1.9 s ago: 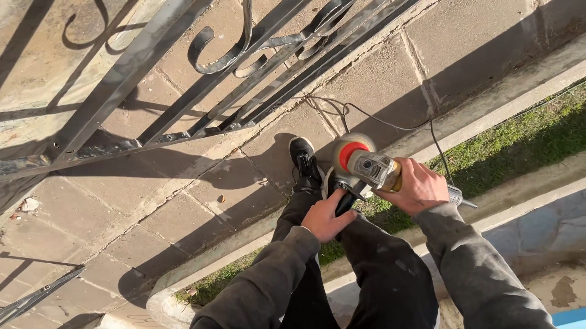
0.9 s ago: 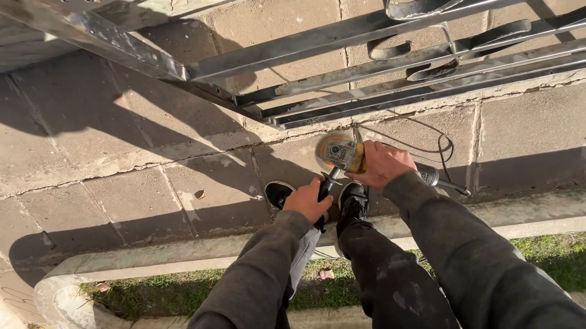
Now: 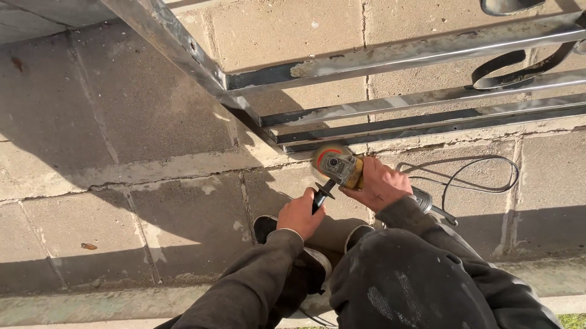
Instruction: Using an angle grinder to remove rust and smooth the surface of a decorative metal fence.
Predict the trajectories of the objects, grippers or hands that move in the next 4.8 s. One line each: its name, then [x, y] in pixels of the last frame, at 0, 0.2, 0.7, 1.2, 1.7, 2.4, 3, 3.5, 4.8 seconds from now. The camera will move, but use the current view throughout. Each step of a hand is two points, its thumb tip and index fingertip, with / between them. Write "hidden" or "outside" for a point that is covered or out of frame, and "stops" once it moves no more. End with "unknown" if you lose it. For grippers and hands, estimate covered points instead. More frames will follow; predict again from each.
yellow corded angle grinder with red wire cup brush: [351, 172] [346, 170] [348, 181] [363, 164] [363, 175] [380, 182] [385, 163] [369, 161] [378, 162]
left hand: [323, 208]/[312, 201] [316, 204]/[304, 195] [319, 205]/[305, 199] [337, 195]/[326, 190] [337, 205]/[327, 199] [350, 210]/[340, 202] [349, 195]/[340, 181] [337, 191]/[327, 180] [339, 185]/[332, 174]
right hand: [341, 192]/[366, 168] [336, 190]/[363, 170] [345, 199]/[368, 174] [358, 180]/[381, 159] [357, 194]/[381, 170] [372, 198]/[396, 178] [373, 182]/[400, 165] [358, 178]/[384, 163] [364, 178]/[390, 165]

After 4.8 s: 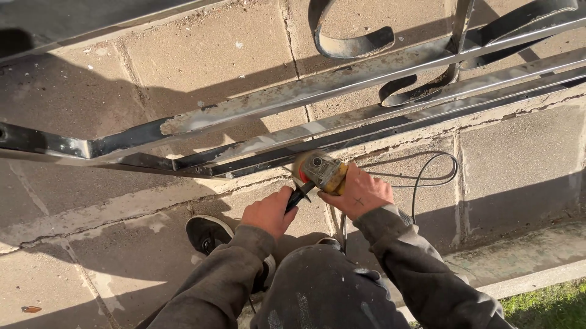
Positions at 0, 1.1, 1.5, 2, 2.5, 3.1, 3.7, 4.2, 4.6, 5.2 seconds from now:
yellow corded angle grinder with red wire cup brush: [333, 176] [310, 178] [333, 177] [364, 169] [304, 173] [293, 179] [323, 168] [355, 161] [317, 164] [307, 167]
left hand: [296, 208]/[288, 196] [275, 214]/[265, 204] [295, 210]/[286, 200] [322, 201]/[313, 189] [272, 211]/[261, 201] [264, 216]/[253, 208] [289, 206]/[277, 197] [317, 197]/[308, 186] [285, 201]/[275, 191] [273, 205]/[262, 196]
right hand: [319, 196]/[347, 177] [298, 201]/[325, 174] [321, 197]/[353, 179] [346, 190]/[375, 172] [295, 195]/[324, 175] [285, 201]/[312, 174] [313, 191]/[344, 175] [341, 183]/[375, 166] [309, 187]/[340, 168] [298, 192]/[329, 172]

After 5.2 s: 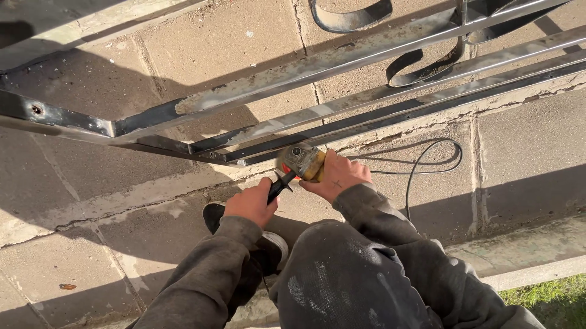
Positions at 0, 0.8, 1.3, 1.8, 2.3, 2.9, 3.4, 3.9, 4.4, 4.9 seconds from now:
yellow corded angle grinder with red wire cup brush: [309, 163] [363, 153] [345, 155] [437, 141] [410, 168] [365, 174] [431, 163] [435, 160] [395, 167] [413, 164]
left hand: [277, 200]/[267, 191] [324, 188]/[314, 172] [309, 182]/[297, 175] [387, 170]/[375, 157] [363, 194]/[353, 184] [323, 204]/[311, 194] [369, 187]/[356, 175] [377, 182]/[367, 172] [337, 199]/[329, 189] [359, 202]/[351, 187]
right hand: [301, 187]/[331, 167] [352, 172]/[383, 159] [334, 174]/[368, 156] [418, 159]/[451, 150] [394, 183]/[425, 171] [352, 190]/[383, 178] [411, 176]/[443, 168] [415, 172]/[446, 161] [382, 179]/[414, 170] [399, 180]/[433, 164]

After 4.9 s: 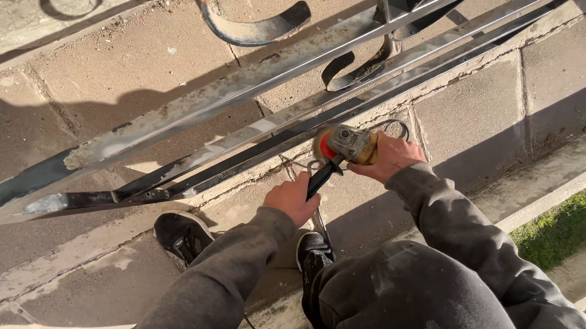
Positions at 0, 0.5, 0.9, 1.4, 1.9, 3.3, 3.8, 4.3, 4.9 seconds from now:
yellow corded angle grinder with red wire cup brush: [359, 146] [352, 160] [349, 154] [348, 166] [338, 157] [342, 146] [355, 155] [356, 137] [374, 125]
left hand: [317, 198]/[305, 185] [313, 213]/[306, 196] [316, 205]/[307, 196] [315, 219]/[305, 206] [306, 212]/[296, 198] [312, 184]/[302, 171] [326, 192]/[316, 182] [325, 171]/[317, 158] [340, 157]/[330, 144]
right hand: [350, 166]/[378, 142] [346, 185]/[370, 160] [344, 177]/[364, 149] [343, 183]/[365, 152] [331, 180]/[353, 153] [332, 168]/[359, 145] [347, 175]/[375, 153] [345, 156]/[370, 136] [361, 147]/[386, 128]

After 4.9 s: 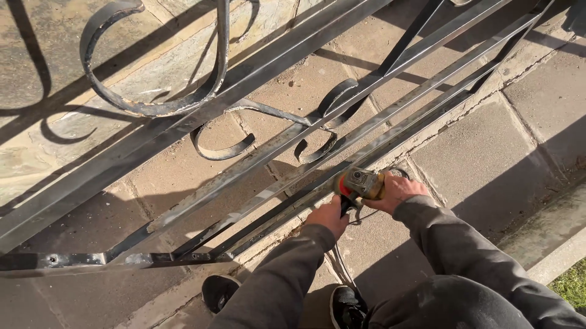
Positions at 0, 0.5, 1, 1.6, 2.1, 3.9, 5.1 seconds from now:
yellow corded angle grinder with red wire cup brush: [370, 185] [349, 186] [343, 191] [349, 180] [346, 183] [300, 219] [341, 241]
left hand: [346, 217]/[336, 206] [330, 220]/[319, 209] [323, 229]/[312, 215] [322, 215]/[310, 199] [319, 218]/[306, 208] unknown
right hand: [362, 206]/[383, 184] [344, 205]/[369, 184] [339, 214]/[361, 179] [340, 197]/[369, 179] [340, 203]/[368, 185] [308, 234]/[325, 212] [340, 263]/[358, 231]

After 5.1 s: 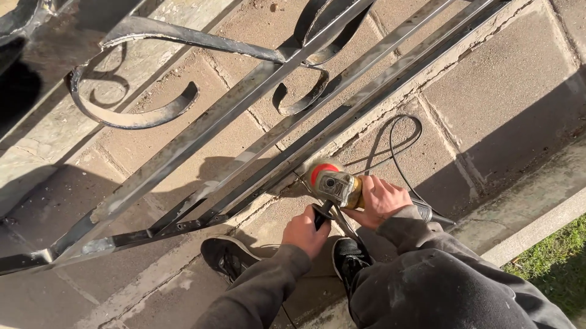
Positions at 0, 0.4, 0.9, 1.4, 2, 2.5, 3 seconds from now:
yellow corded angle grinder with red wire cup brush: [346, 190] [333, 175] [319, 184] [338, 171] [301, 201] [256, 233] [255, 242]
left hand: [328, 222]/[317, 215] [320, 210]/[309, 206] [308, 219]/[299, 212] [320, 208]/[307, 197] [292, 242]/[280, 235] [257, 268]/[246, 267] [253, 277]/[243, 275]
right hand: [344, 213]/[365, 178] [332, 196]/[354, 162] [320, 206]/[341, 166] [330, 195]/[356, 164] [297, 226]/[317, 194] [257, 253]/[267, 216] [266, 261]/[263, 225]

